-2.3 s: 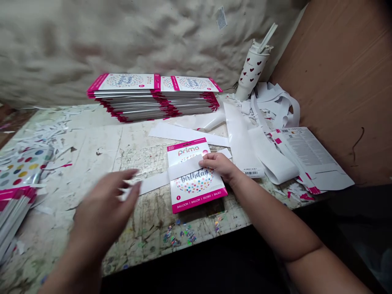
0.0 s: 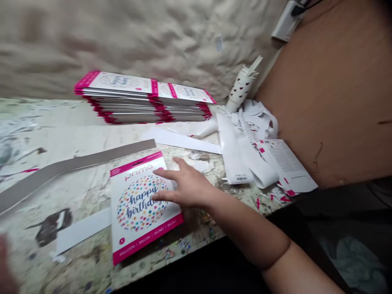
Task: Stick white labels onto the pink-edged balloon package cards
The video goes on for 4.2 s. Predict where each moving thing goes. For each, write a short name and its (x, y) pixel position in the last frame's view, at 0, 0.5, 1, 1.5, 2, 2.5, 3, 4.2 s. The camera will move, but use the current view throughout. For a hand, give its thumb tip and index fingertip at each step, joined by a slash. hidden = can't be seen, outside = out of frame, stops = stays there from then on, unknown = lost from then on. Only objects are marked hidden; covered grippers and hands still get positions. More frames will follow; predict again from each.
bundle of pink-edged balloon cards: (145, 204) (151, 196) (151, 196) (151, 196) (151, 196) (151, 196) (151, 196) (142, 208)
white paper strip: (95, 224) (95, 224) (95, 224) (95, 224) (95, 224) (103, 221) (103, 217) (127, 186)
long glossy label backing sheet: (232, 149) (234, 146) (239, 139) (237, 139) (233, 153) stops
white barcode label: (241, 177) (241, 177) (241, 163) (246, 164) (188, 141) (179, 150) (186, 150) (136, 185)
right hand: (158, 198)/(157, 177) (250, 163)/(255, 160) (254, 163)/(254, 163) (259, 175)/(255, 174) (180, 174)/(189, 147) (186, 178)/(177, 152) (198, 175)/(192, 152) (155, 217)/(135, 189)

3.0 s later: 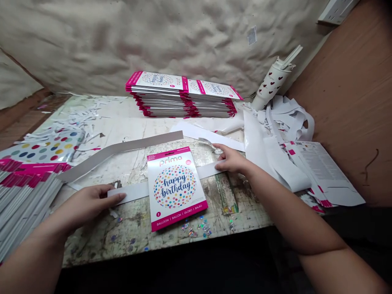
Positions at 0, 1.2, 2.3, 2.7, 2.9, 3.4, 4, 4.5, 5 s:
bundle of pink-edged balloon cards: (175, 187) (171, 188) (172, 187) (172, 187) (172, 187) (172, 187) (173, 180) outside outside
white paper strip: (141, 191) (159, 169) (168, 177) (165, 179) (165, 179) (165, 179) (169, 177) hidden hidden
white barcode label: (208, 144) (165, 169) (173, 170) (175, 175) (178, 176) (178, 176) (179, 175) hidden hidden
left hand: (128, 195)/(113, 205) (173, 183)/(168, 184) (175, 195)/(171, 180) (186, 202)/(179, 184) (186, 203)/(180, 184) (187, 209)/(186, 193) (152, 184)/(150, 168) outside/(14, 176) (98, 176)/(90, 159)
right hand: (219, 168)/(214, 145) (180, 199)/(166, 172) (192, 193)/(174, 171) (177, 173)/(184, 172) (176, 175)/(184, 173) (173, 192)/(174, 176) (190, 182)/(189, 173) (181, 188)/(170, 175) (170, 142)/(169, 133)

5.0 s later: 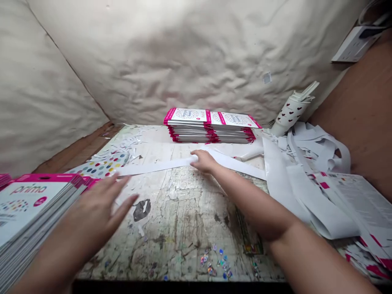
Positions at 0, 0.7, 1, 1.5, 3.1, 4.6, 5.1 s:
bundle of pink-edged balloon cards: (187, 115) (187, 115) (184, 113) (181, 114) (186, 220) (255, 206) (202, 202)
white paper strip: (158, 167) (192, 195) (173, 194) (178, 195) hidden (179, 198) (179, 198)
left hand: (142, 194)/(137, 178) (197, 229)/(200, 205) (200, 223)/(202, 201) (201, 222)/(200, 199) (170, 200)/(176, 187) (194, 226)/(187, 203) (169, 215)/(168, 200)
right hand: (194, 166)/(194, 157) (225, 192)/(225, 183) (191, 129)/(189, 118) (190, 115)/(184, 110) (204, 251)/(193, 259) (264, 197)/(259, 182) (204, 192)/(209, 180)

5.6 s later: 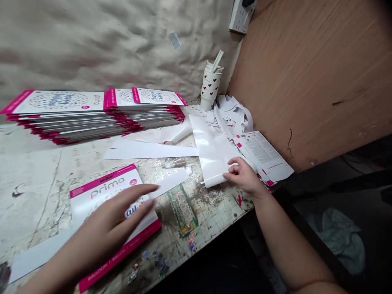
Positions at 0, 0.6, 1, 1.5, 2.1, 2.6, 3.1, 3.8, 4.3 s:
bundle of pink-edged balloon cards: (113, 220) (113, 220) (113, 220) (113, 220) (113, 220) (113, 220) (103, 229) (106, 227) (107, 226)
white paper strip: (46, 252) (46, 252) (46, 252) (46, 252) (45, 254) (37, 258) (79, 227) (83, 220) (81, 219)
long glossy label backing sheet: (208, 152) (204, 127) (200, 129) (208, 148) stops
white barcode label: hidden (211, 148) (211, 148) (184, 156) (152, 166) (160, 149) (82, 189) (88, 205) (86, 209)
right hand: (227, 170)/(233, 162) (219, 145)/(219, 136) (221, 148)/(218, 142) (197, 186)/(191, 159) (176, 189)/(161, 163) (170, 174)/(169, 151) (109, 233)/(92, 193) (124, 238)/(95, 203) (131, 235)/(98, 207)

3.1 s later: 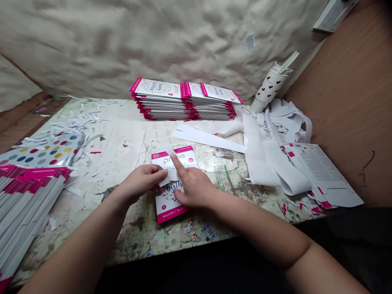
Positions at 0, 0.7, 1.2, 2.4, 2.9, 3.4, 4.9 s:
white paper strip: (210, 139) (210, 139) (210, 139) (210, 139) (210, 139) (210, 139) (200, 136)
white barcode label: (168, 150) (169, 162) (167, 165) (177, 171) (178, 169) (178, 167) hidden
left hand: (174, 174)/(166, 180) (178, 175)/(173, 178) (175, 174)/(174, 178) (188, 198)/(182, 180) (189, 204)/(187, 187) (159, 183)/(151, 166) (121, 207)/(127, 187)
right hand: (177, 188)/(173, 155) (186, 195)/(174, 163) (191, 196)/(174, 167) (183, 169)/(190, 168) (174, 186)/(176, 169) (196, 176)/(197, 164) (203, 146)/(204, 144)

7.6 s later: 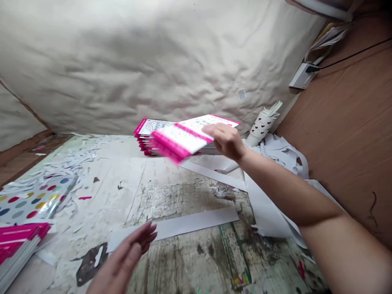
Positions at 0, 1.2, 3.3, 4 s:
bundle of pink-edged balloon cards: (195, 135) (233, 269) (210, 232) (210, 232)
long glossy label backing sheet: (263, 204) (263, 204) (263, 192) (258, 166)
left hand: (131, 234)/(148, 224) (203, 276)/(203, 246) unknown
right hand: (213, 139)/(203, 136) (254, 270)/(250, 256) (289, 237)/(283, 215) (279, 191)/(277, 185)

